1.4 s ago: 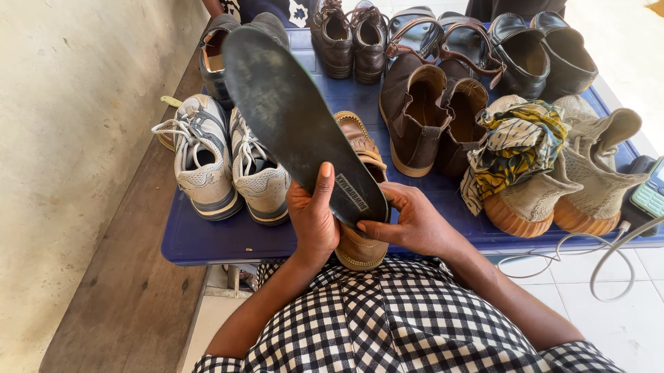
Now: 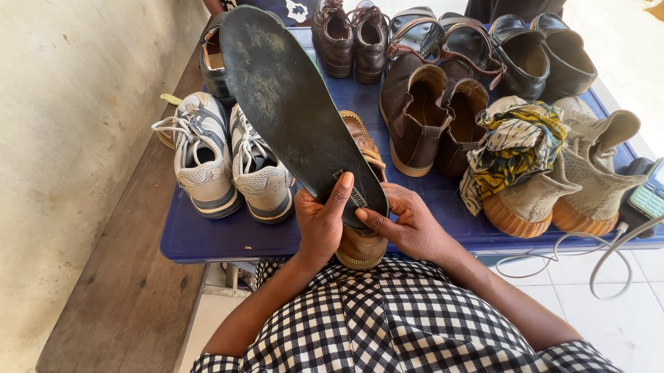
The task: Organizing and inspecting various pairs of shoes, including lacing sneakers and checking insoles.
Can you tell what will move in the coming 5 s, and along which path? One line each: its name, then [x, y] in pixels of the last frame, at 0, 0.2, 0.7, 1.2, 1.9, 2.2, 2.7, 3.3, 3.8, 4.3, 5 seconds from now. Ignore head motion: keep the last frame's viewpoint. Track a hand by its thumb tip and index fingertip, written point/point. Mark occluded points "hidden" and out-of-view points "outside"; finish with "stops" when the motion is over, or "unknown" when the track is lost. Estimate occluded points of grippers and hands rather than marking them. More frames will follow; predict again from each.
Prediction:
black shoe insole: [297, 117] [293, 115] [300, 118] [308, 120] [311, 120] [310, 123] [314, 125] [320, 141] [336, 166] [351, 172] [368, 187]
left hand: [345, 180]/[350, 176] [347, 182]/[351, 178] [349, 184]/[352, 179] [353, 185]/[355, 179] [338, 180]/[352, 178] [342, 182]/[355, 182] [347, 183]/[355, 181] [347, 180]/[353, 173] [331, 174]/[336, 163] [352, 184]/[354, 171] [337, 177]/[351, 172]
right hand: [358, 216]/[356, 215] [357, 218]/[359, 214] [357, 231]/[362, 228] [363, 215]/[359, 218] [363, 215]/[357, 215] [366, 209]/[357, 212] [371, 206]/[359, 203] [391, 199]/[386, 176] [405, 200]/[396, 164] [369, 217]/[391, 149] [394, 192]/[403, 178]

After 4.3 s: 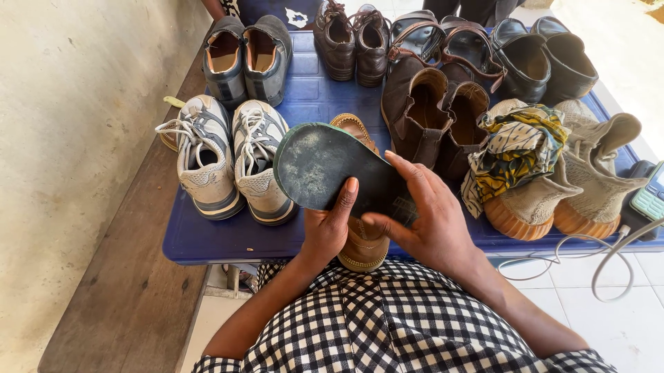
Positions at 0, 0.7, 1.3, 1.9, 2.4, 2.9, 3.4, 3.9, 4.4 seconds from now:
black shoe insole: [351, 174] [368, 189] [375, 189] [378, 194] [380, 194] [378, 194] [385, 206] [404, 231] [439, 231]
left hand: [352, 186]/[354, 173] [336, 179]/[351, 174] [335, 176]/[353, 176] [336, 177]/[353, 177] [363, 190]/[363, 184] [334, 178]/[352, 182] [318, 175]/[330, 169] [329, 180]/[317, 144] [324, 183]/[322, 148]
right hand: [369, 219]/[391, 152] [394, 194]/[403, 180] [390, 203]/[404, 172] [391, 200]/[406, 169] [394, 196]/[406, 171] [404, 186]/[407, 168] [429, 216]/[421, 200] [484, 249]/[447, 245] [486, 238]/[467, 233]

